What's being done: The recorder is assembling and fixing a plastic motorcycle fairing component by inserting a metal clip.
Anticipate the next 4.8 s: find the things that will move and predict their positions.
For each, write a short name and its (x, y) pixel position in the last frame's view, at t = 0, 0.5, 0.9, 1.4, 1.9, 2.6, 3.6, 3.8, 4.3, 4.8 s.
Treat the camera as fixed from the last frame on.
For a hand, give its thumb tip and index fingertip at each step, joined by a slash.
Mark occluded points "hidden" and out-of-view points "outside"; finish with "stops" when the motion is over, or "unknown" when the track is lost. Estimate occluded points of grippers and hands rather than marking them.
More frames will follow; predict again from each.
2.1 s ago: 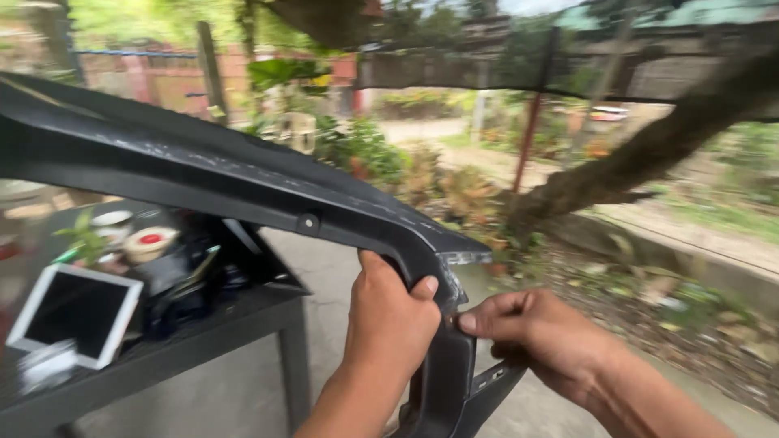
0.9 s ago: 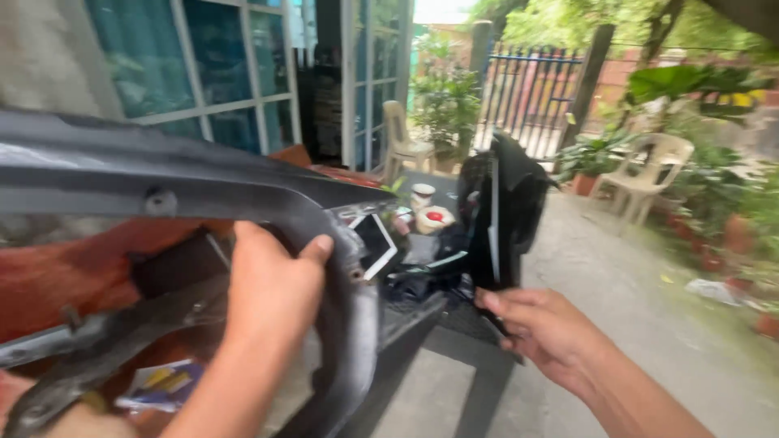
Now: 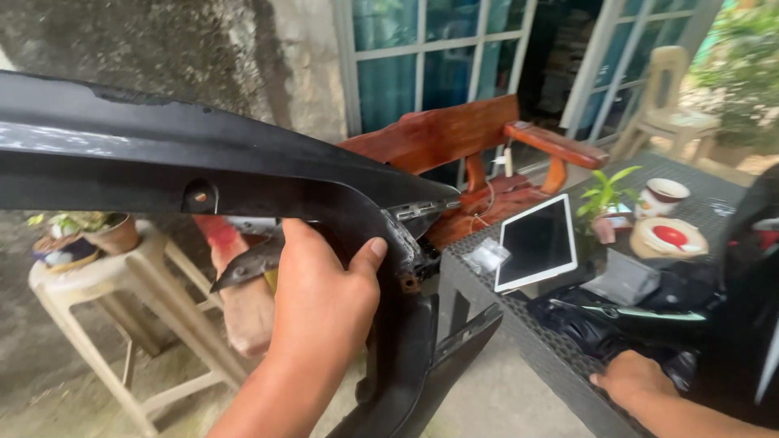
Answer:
dark grey plastic motorcycle fairing: (292, 183) (293, 199) (236, 206) outside outside hidden hidden hidden hidden hidden
left hand: (379, 242)/(333, 214) (381, 253)/(338, 236) (340, 252)/(290, 225) outside outside unknown
right hand: (593, 376)/(610, 382) (588, 347)/(589, 375) (481, 260)/(482, 273) (206, 284)/(165, 296) outside unknown

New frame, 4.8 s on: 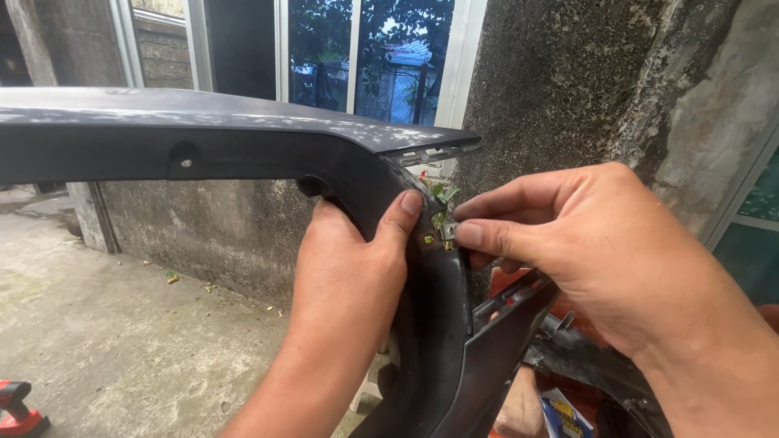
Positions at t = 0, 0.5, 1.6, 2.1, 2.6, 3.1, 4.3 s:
dark grey plastic motorcycle fairing: (326, 155) (325, 147) (336, 154) (344, 150) (334, 144) (334, 144) (342, 148)
small metal clip: (448, 231) (441, 231) (449, 244) (453, 245) (482, 226) (457, 238) (455, 233)
left hand: (410, 196)/(390, 193) (413, 200)/(382, 189) (425, 208)/(378, 203) (426, 212)/(377, 204) (418, 200)/(373, 186) (425, 195)/(377, 192) (427, 203)/(377, 187)
right hand: (468, 231)/(466, 220) (457, 230)/(466, 228) (471, 249)/(463, 243) (474, 250)/(469, 244) (501, 222)/(481, 211) (477, 236)/(464, 221) (478, 223)/(475, 213)

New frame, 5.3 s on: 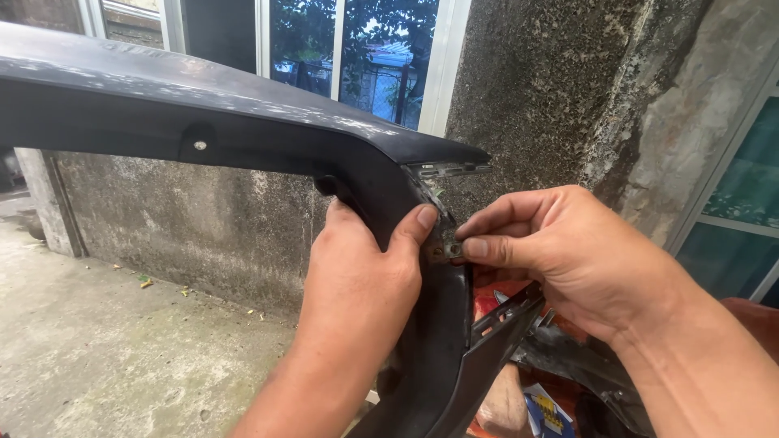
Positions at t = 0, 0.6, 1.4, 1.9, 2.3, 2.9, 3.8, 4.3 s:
dark grey plastic motorcycle fairing: (341, 152) (348, 152) (356, 157) (359, 150) (368, 151) (353, 155) (359, 163) (373, 163)
left hand: (426, 212)/(381, 201) (434, 217)/(386, 204) (438, 222)/(397, 200) (438, 218)/(395, 201) (447, 213)/(404, 208) (432, 215)/(395, 203) (441, 200)/(423, 225) (451, 203)/(431, 239)
right hand: (470, 242)/(461, 236) (471, 250)/(473, 244) (461, 246)/(461, 260) (458, 245)/(454, 262) (477, 243)/(469, 258) (454, 248)/(447, 265) (462, 232)/(454, 260) (481, 229)/(468, 249)

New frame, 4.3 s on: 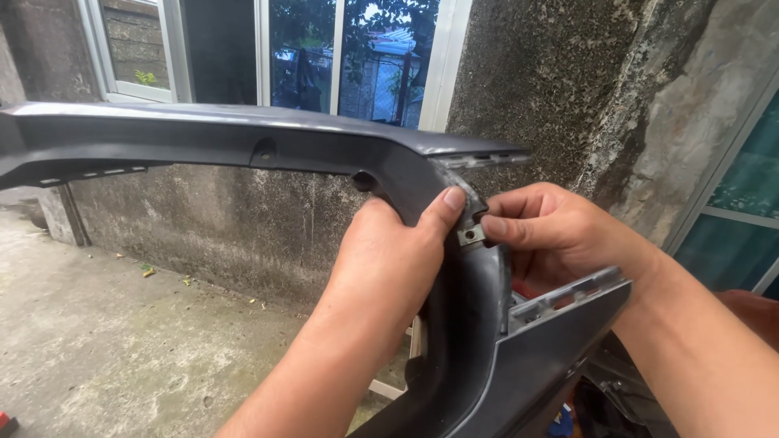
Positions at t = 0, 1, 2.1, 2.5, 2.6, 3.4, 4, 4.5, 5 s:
dark grey plastic motorcycle fairing: (377, 152) (368, 151) (365, 128) (416, 166) (436, 159) (440, 152) (408, 160) (401, 164) (394, 173)
small metal clip: (470, 235) (465, 219) (472, 210) (506, 270) (522, 267) (511, 258) (503, 252) (492, 253) (482, 243)
left hand: (456, 192)/(435, 229) (445, 177)/(432, 230) (454, 170)/(436, 204) (498, 229)/(472, 225) (521, 228)/(493, 218) (519, 214)/(487, 202) (494, 205)/(471, 202) (485, 209)/(462, 203) (467, 204)/(455, 212)
right hand: (487, 219)/(474, 239) (492, 232)/(472, 228) (500, 204)/(479, 204) (644, 223)/(570, 242) (549, 265)/(525, 257) (517, 256)/(510, 270) (523, 241)/(510, 251) (505, 240)/(489, 259) (521, 232)/(512, 238)

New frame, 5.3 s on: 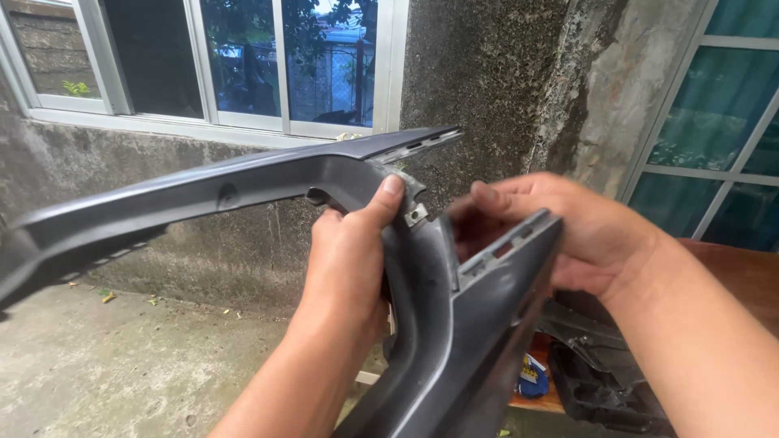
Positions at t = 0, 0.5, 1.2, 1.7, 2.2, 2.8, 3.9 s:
dark grey plastic motorcycle fairing: (326, 172) (343, 155) (350, 160) (344, 163) (358, 162) (357, 177) (255, 158)
small metal clip: (415, 215) (446, 223) (457, 243) (450, 244) (460, 258) (458, 259) hidden
left hand: (390, 178)/(395, 194) (423, 171)/(421, 182) (437, 196)/(432, 194) (431, 199)/(424, 205) (449, 212)/(439, 209) (441, 211)/(423, 221) (325, 158)/(312, 172)
right hand: (472, 187)/(450, 211) (461, 203)/(448, 228) (472, 220)/(452, 237) (469, 222)/(441, 245) (472, 243)/(438, 257) (476, 251)/(450, 257) (378, 219)/(396, 167)

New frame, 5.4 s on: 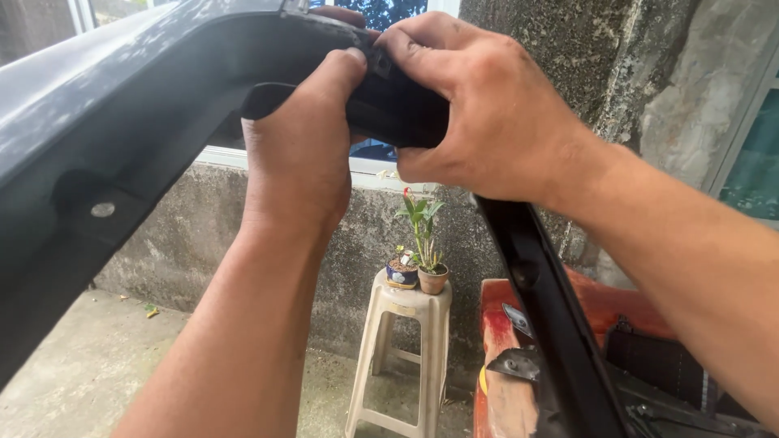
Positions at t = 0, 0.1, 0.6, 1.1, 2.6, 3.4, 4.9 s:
dark grey plastic motorcycle fairing: (250, 58) (252, 57) (262, 81) (247, 90) (205, 74) (321, 124) (547, 336)
small metal clip: (380, 63) (379, 62) (378, 83) (364, 88) hidden (411, 137) hidden
left hand: (354, 57)/(348, 22) (358, 54)/(349, 23) (357, 77)/(349, 51) (336, 84)/(326, 55) (308, 84)/(309, 73) (389, 129)/(378, 113) outside
right hand: (406, 147)/(385, 34) (411, 150)/(380, 46) (415, 163)/(380, 56) (379, 177)/(370, 72) (305, 163)/(324, 100) (484, 159)/(466, 178) outside

